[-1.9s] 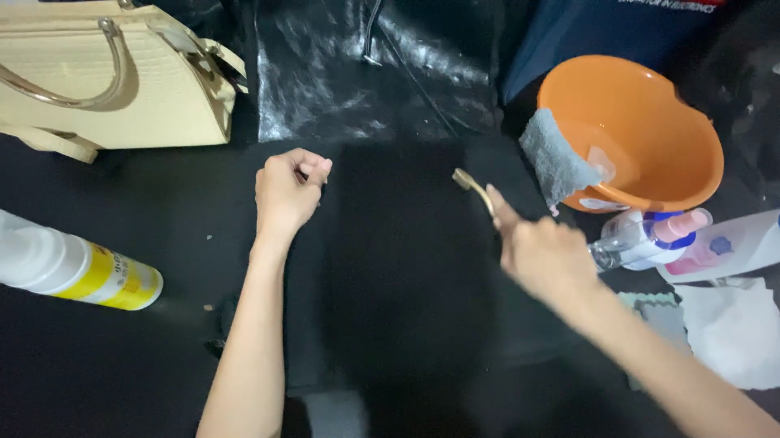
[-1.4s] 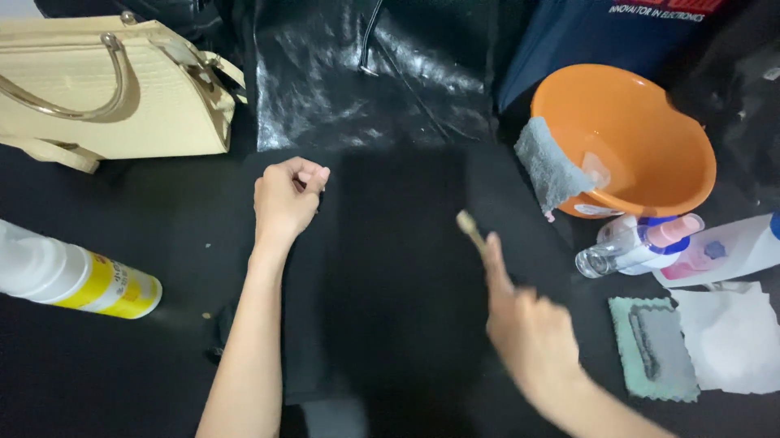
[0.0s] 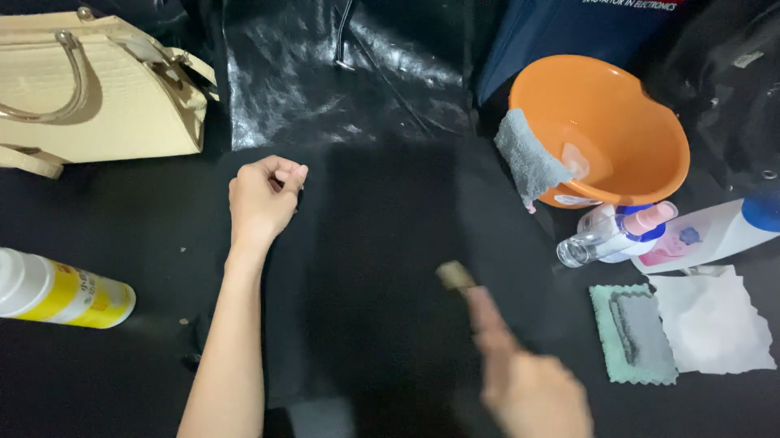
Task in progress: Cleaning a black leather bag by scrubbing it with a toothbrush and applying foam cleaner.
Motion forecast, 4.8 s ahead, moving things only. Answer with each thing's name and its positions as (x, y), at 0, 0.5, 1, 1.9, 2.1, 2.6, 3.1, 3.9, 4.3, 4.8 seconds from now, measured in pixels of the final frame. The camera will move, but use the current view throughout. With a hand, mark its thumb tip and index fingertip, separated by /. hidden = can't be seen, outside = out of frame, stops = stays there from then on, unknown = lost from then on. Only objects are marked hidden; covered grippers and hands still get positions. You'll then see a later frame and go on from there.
cream toothbrush: (469, 290) (497, 313) (516, 226) (524, 215) (453, 255) (419, 250) (438, 271) (422, 225) (396, 256) (379, 299)
right hand: (483, 353)/(481, 290) (503, 361)/(514, 310) (523, 269)/(521, 220) (533, 259)/(532, 215) (478, 319)/(458, 257) (460, 319)/(426, 252) (468, 322)/(447, 274) (459, 290)/(430, 227) (431, 329)/(400, 265) (420, 373)/(379, 305)

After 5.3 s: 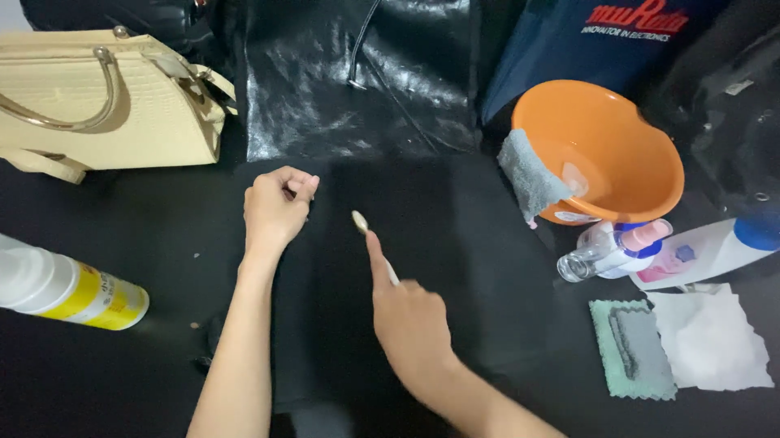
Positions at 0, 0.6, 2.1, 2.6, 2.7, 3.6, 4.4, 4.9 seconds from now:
cream toothbrush: (369, 235) (347, 253) (353, 205) (340, 222) (340, 293) (366, 301) (359, 225) (354, 192)
right hand: (397, 293)/(372, 237) (384, 312)/(354, 259) (389, 218)/(362, 212) (385, 232)/(348, 223) (376, 290)/(346, 298) (424, 300)/(407, 308) (405, 235)/(362, 223) (387, 206)/(367, 199)

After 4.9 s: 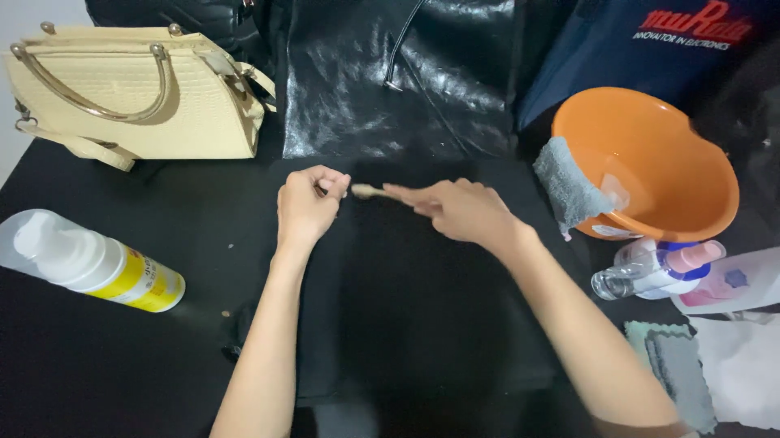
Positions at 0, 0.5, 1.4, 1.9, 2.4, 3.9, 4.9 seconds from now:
cream toothbrush: (384, 193) (383, 258) (400, 253) (397, 209) (403, 194) (380, 236) (391, 262)
right hand: (417, 209)/(397, 201) (414, 260)/(388, 257) (454, 264)/(426, 263) (441, 215)/(404, 206) (442, 208)/(404, 189) (424, 249)/(390, 237) (435, 272)/(395, 261)

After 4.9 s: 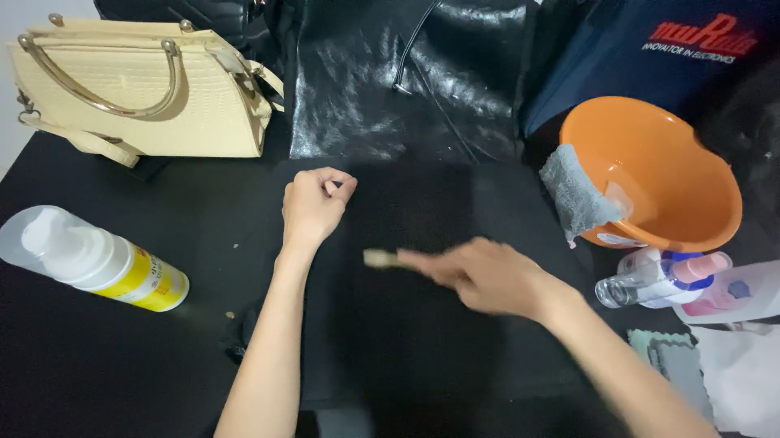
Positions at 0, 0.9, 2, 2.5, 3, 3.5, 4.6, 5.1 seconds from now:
cream toothbrush: (400, 260) (455, 198) (439, 273) (463, 237) (448, 227) (476, 227) (432, 233) (468, 235)
left hand: (349, 184)/(353, 183) (366, 185)/(356, 180) (375, 189)/(353, 186) (374, 189)/(353, 189) (373, 189)/(355, 189) (371, 191)/(354, 190) stops
right hand: (444, 271)/(403, 259) (486, 231)/(465, 203) (471, 338)/(442, 272) (481, 291)/(474, 233) (453, 275)/(452, 226) (490, 279)/(485, 228) (437, 288)/(438, 235) (474, 292)/(473, 239)

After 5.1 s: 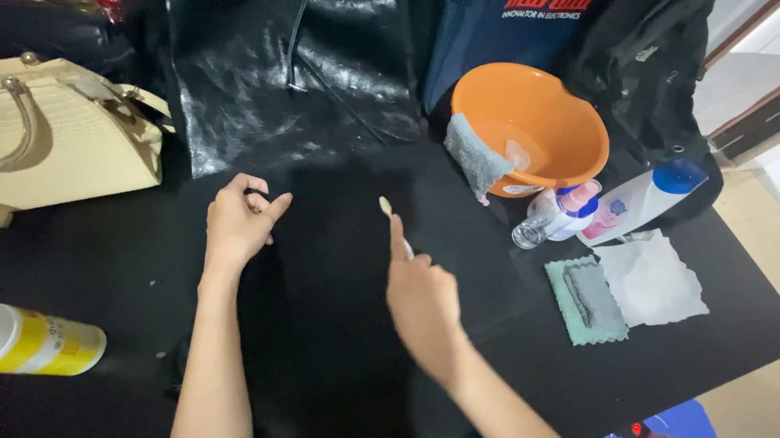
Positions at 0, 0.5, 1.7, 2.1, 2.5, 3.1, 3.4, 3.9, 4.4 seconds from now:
cream toothbrush: (392, 219) (375, 232) (446, 218) (429, 231) (441, 227) (481, 199) (424, 218) (427, 218) (488, 203)
right hand: (411, 270)/(398, 221) (391, 290)/(384, 236) (464, 257)/(460, 225) (459, 288)/(438, 235) (467, 286)/(448, 231) (488, 234)/(492, 216) (443, 260)/(436, 223) (451, 268)/(436, 222) (507, 256)/(495, 203)

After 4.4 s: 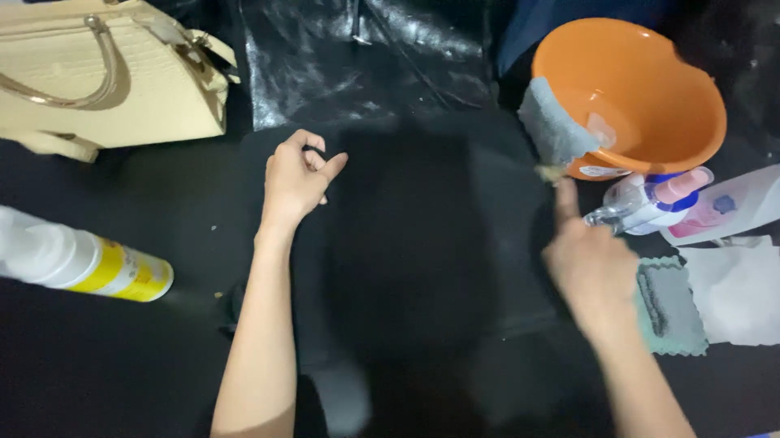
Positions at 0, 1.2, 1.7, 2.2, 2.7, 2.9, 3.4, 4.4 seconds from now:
cream toothbrush: (559, 183) (485, 175) (524, 168) (520, 175) (521, 175) (370, 204) (460, 198) (454, 228)
right hand: (573, 244)/(568, 183) (508, 223)/(504, 180) (529, 216)/(531, 176) (519, 228)/(527, 180) (522, 226)/(529, 180) (383, 261)/(374, 206) (467, 258)/(471, 196) (482, 298)/(461, 234)

